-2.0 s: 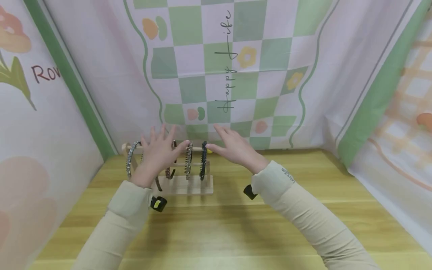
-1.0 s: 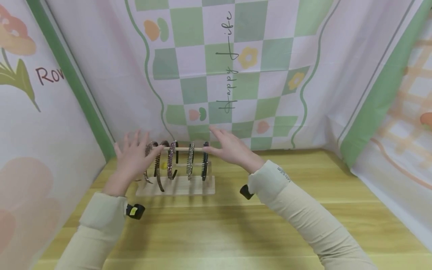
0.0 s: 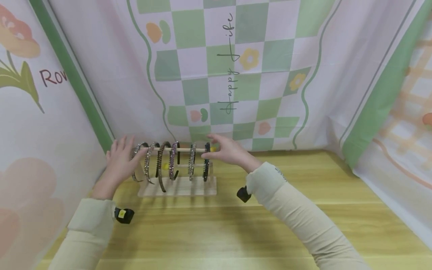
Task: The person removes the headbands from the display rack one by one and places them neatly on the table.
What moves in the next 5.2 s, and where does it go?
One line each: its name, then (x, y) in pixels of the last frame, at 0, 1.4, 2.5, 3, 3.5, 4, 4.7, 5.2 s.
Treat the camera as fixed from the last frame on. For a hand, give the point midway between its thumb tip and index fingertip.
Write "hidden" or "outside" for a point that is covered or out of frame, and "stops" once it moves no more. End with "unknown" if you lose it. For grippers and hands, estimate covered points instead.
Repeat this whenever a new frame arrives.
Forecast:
black toothed headband: (207, 162) (207, 162) (213, 155) (219, 153) (231, 149) (240, 149) (242, 158) (239, 165)
right hand: (213, 145) (213, 148) (223, 140) (233, 137) (247, 134) (257, 136) (258, 149) (256, 160)

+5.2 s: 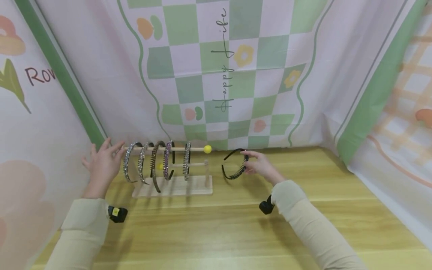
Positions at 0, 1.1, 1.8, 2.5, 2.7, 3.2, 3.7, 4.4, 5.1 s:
black toothed headband: (235, 164) (232, 172) stops
right hand: (252, 158) (251, 175) (248, 179) (249, 178) (249, 170) (243, 152) (235, 143) (221, 139) (204, 143)

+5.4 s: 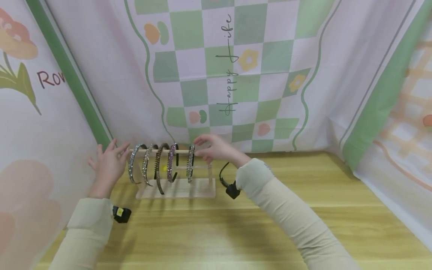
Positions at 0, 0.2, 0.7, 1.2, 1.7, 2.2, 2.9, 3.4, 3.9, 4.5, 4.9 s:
silver-trimmed toothed headband: (190, 163) (190, 163) (190, 163) (193, 162) (195, 159) (199, 153) (209, 147) (219, 143) (231, 143) (246, 145) (254, 148)
right hand: (203, 149) (201, 150) (197, 153) (197, 151) (201, 146) (208, 141) (221, 134) (233, 130) (246, 130) (262, 134) (272, 137)

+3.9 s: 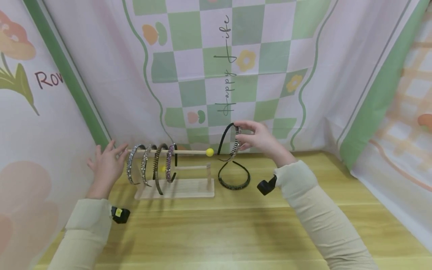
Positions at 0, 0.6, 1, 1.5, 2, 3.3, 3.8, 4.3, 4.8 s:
silver-trimmed toothed headband: (229, 143) (245, 145) (253, 148) (263, 155) (268, 161) (269, 172) (270, 175) stops
right hand: (244, 130) (261, 134) (270, 137) (281, 145) (286, 153) (286, 179) (284, 184) (284, 184) (282, 173)

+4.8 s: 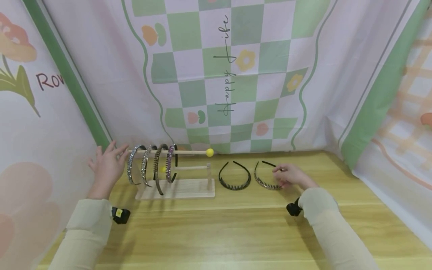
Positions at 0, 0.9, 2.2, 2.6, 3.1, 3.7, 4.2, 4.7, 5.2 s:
right hand: (282, 173) (267, 148) (218, 136) (204, 140) (189, 144) (179, 150) (175, 154) (176, 153) (180, 149)

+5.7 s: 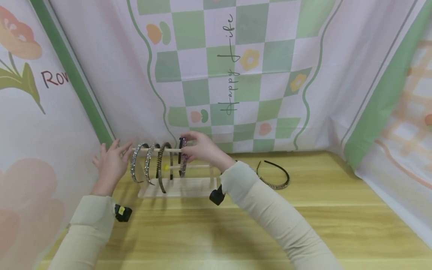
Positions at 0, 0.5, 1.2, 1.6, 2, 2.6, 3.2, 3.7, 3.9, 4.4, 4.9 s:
purple rhinestone headband: (183, 156) (190, 151) (207, 144) (217, 142) (229, 141) (251, 141) (279, 142) (295, 147) (299, 150) (307, 162) (310, 170)
right hand: (190, 143) (199, 136) (220, 129) (230, 128) (245, 128) (269, 130) (299, 133) (319, 140) (323, 145) (331, 159) (333, 171)

